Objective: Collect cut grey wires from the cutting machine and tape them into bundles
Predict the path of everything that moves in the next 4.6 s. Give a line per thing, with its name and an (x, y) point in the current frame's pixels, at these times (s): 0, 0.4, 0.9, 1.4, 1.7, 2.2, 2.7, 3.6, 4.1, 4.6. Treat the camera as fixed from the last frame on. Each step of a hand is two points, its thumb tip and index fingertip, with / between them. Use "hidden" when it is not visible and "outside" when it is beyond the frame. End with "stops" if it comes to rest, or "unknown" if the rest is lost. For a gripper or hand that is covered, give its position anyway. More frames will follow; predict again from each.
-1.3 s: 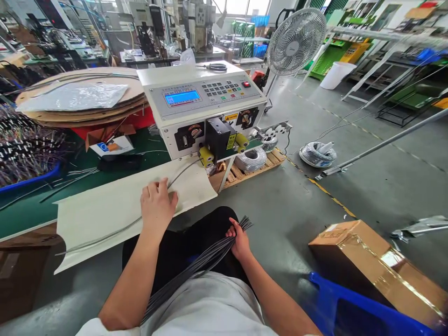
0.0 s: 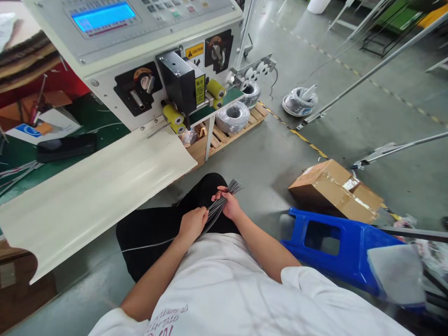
bundle of grey wires: (214, 211) (208, 217) (208, 217) (204, 220) (203, 221) (207, 218) (201, 221) (212, 214) (204, 222) (197, 226)
grey wire: (175, 239) (162, 244) hidden hidden hidden hidden hidden hidden hidden hidden
grey wire: (160, 130) (160, 130) (160, 130) (119, 181) (120, 194) (142, 207) (162, 220) hidden hidden hidden
left hand: (208, 212)/(205, 217) (192, 225)/(193, 227) unknown

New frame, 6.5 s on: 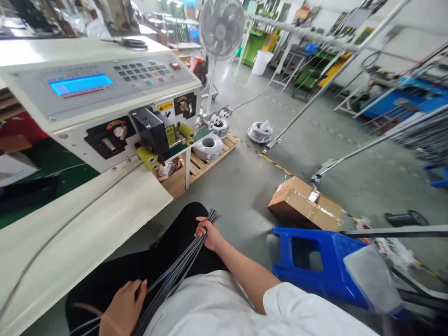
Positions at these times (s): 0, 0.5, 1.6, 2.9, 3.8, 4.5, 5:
bundle of grey wires: (182, 264) (186, 258) (182, 262) (185, 257) (176, 269) (175, 268) (169, 273)
grey wire: (63, 227) (63, 227) (11, 294) hidden hidden hidden hidden
grey wire: hidden hidden hidden (84, 212) (70, 250) (76, 261) (91, 286)

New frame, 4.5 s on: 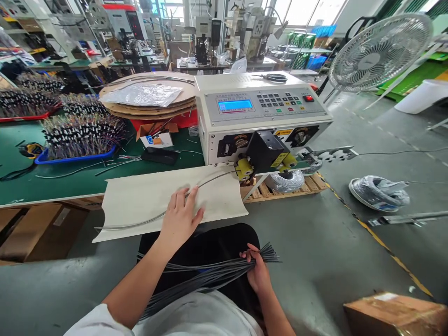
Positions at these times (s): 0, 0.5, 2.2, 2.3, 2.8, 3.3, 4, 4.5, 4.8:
bundle of grey wires: (214, 274) (209, 275) (219, 272) (218, 272) (220, 274) (216, 273) (226, 271) (226, 272) (222, 273)
grey wire: (167, 213) (164, 235) hidden hidden hidden hidden hidden hidden hidden
grey wire: hidden hidden (168, 206) (168, 206) (168, 206) (163, 212) (182, 269) hidden hidden
left hand: (201, 209)/(197, 187) (188, 239)/(189, 233) (170, 263)/(172, 263) (178, 262)/(178, 265) (210, 207)/(210, 190) (195, 211)/(188, 191) (218, 271)/(213, 276) (217, 268)/(214, 268) (210, 268)/(210, 266)

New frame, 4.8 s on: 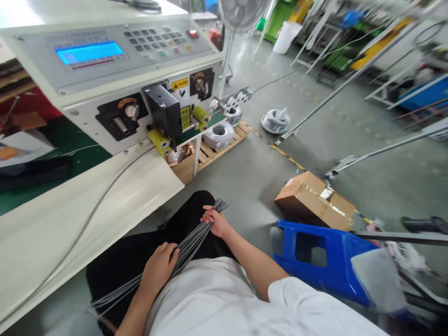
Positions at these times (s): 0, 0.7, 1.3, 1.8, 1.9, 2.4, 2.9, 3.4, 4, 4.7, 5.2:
grey wire: (81, 233) (81, 224) (85, 230) (109, 254) (124, 266) (155, 265) hidden hidden hidden hidden hidden
grey wire: hidden hidden hidden hidden hidden (135, 155) (135, 155) (135, 155) (72, 230) (98, 251) (152, 273)
left hand: (177, 249)/(179, 246) (131, 205)/(108, 184) (122, 206)/(97, 185) (128, 246)/(128, 238) (147, 248)/(149, 241) (185, 243)/(188, 243) (184, 242)/(186, 236) (133, 214)/(128, 197) (124, 197)/(111, 178) (124, 234)/(116, 226) (182, 251)/(183, 251)

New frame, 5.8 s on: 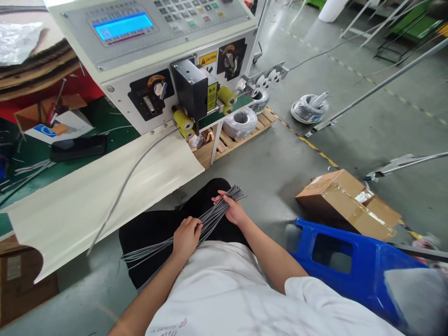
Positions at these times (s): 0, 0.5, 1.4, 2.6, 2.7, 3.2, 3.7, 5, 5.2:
bundle of grey wires: (207, 221) (206, 222) (199, 228) (209, 219) (209, 221) (200, 226) (200, 229) stops
grey wire: (126, 182) (126, 182) (116, 201) (168, 234) (168, 233) hidden hidden hidden hidden
grey wire: hidden hidden hidden (109, 195) (109, 195) (109, 195) (109, 195) (110, 221) (131, 218)
left hand: (200, 225)/(201, 226) (197, 223)/(201, 216) (154, 179)/(137, 161) (202, 218)/(202, 220) (203, 218)/(203, 220) (188, 226)/(188, 220) (189, 229)/(194, 226) (161, 198)/(149, 186) (160, 209)/(158, 203)

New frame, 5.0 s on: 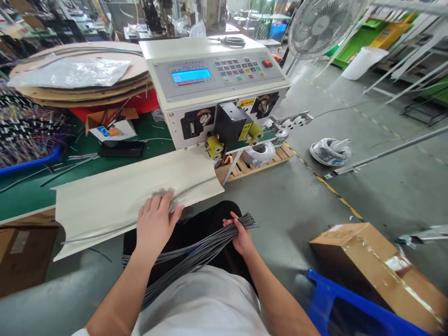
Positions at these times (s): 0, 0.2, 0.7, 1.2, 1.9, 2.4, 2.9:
bundle of grey wires: (203, 251) (203, 251) (217, 242) (209, 247) (209, 247) (204, 250) (205, 250)
grey wire: (147, 218) (161, 220) (182, 243) hidden hidden hidden hidden
grey wire: hidden hidden (170, 186) (170, 186) (170, 186) (170, 186) (144, 209)
left hand: (181, 208)/(173, 194) (177, 219)/(177, 212) (215, 236)/(216, 237) (198, 241)/(198, 240) (195, 247)/(196, 249) (183, 199)/(185, 186) (173, 205)/(165, 188)

